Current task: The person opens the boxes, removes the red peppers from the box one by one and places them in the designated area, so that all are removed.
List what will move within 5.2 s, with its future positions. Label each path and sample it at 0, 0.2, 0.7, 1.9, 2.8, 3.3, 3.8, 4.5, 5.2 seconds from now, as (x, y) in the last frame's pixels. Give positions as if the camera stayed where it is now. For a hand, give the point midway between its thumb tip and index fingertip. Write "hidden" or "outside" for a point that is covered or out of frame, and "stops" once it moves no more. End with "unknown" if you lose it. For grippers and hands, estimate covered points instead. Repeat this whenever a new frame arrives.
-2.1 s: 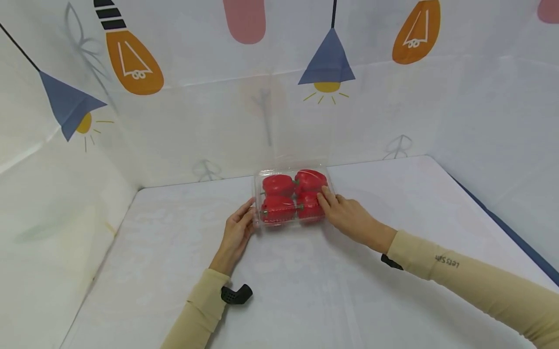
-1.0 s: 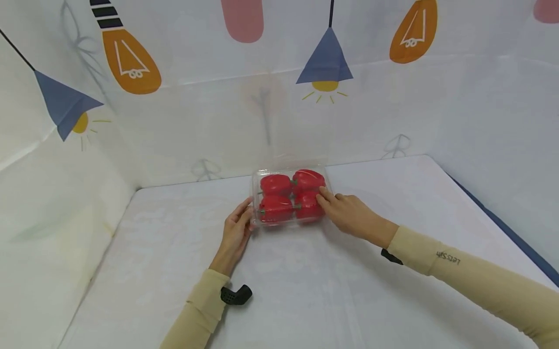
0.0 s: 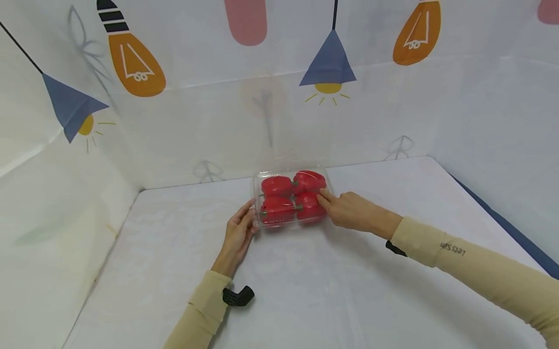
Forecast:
clear plastic clamshell box lid: (293, 197) (294, 196) (293, 192) (294, 163) (290, 145) stops
right hand: (327, 206) (327, 207) (330, 207) (335, 161) (326, 149) (324, 151) (329, 161) (326, 177) (317, 207)

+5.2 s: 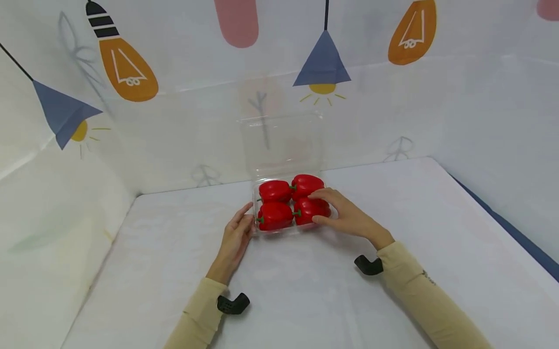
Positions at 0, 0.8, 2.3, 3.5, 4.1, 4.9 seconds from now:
red bell pepper: (312, 210) (311, 210) (310, 209) (314, 201) (319, 194) (333, 178)
right hand: (313, 211) (312, 211) (312, 207) (321, 195) (329, 187) (348, 172)

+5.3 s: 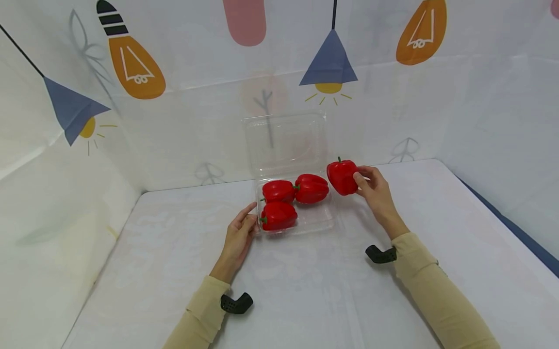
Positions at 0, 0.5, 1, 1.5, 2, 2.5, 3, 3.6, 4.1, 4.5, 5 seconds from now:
right hand: (359, 171) (363, 173) (365, 174) (366, 176) (367, 175) (366, 175) (367, 175) (368, 176) (370, 173) (373, 168) (370, 164)

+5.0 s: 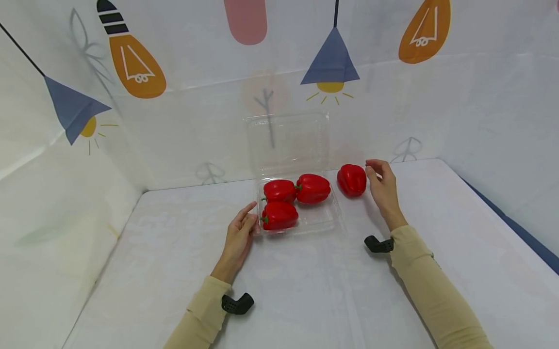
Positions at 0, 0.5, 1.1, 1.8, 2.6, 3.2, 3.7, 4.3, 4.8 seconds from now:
right hand: (372, 163) (357, 166) (337, 176) (321, 186) (315, 191) (316, 190) (315, 190) (317, 188) (320, 186)

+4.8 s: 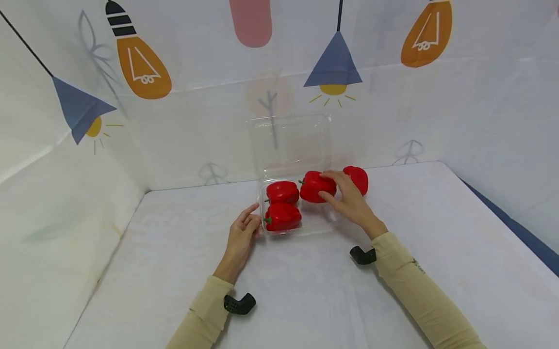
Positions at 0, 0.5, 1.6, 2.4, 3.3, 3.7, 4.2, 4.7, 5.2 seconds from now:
red bell pepper: (318, 187) (323, 182) (340, 170) (355, 165) (371, 164) (375, 165) (379, 166) (383, 172) (382, 177)
right hand: (322, 187) (329, 182) (352, 168) (371, 161) (388, 160) (391, 161) (397, 162) (401, 168) (401, 174)

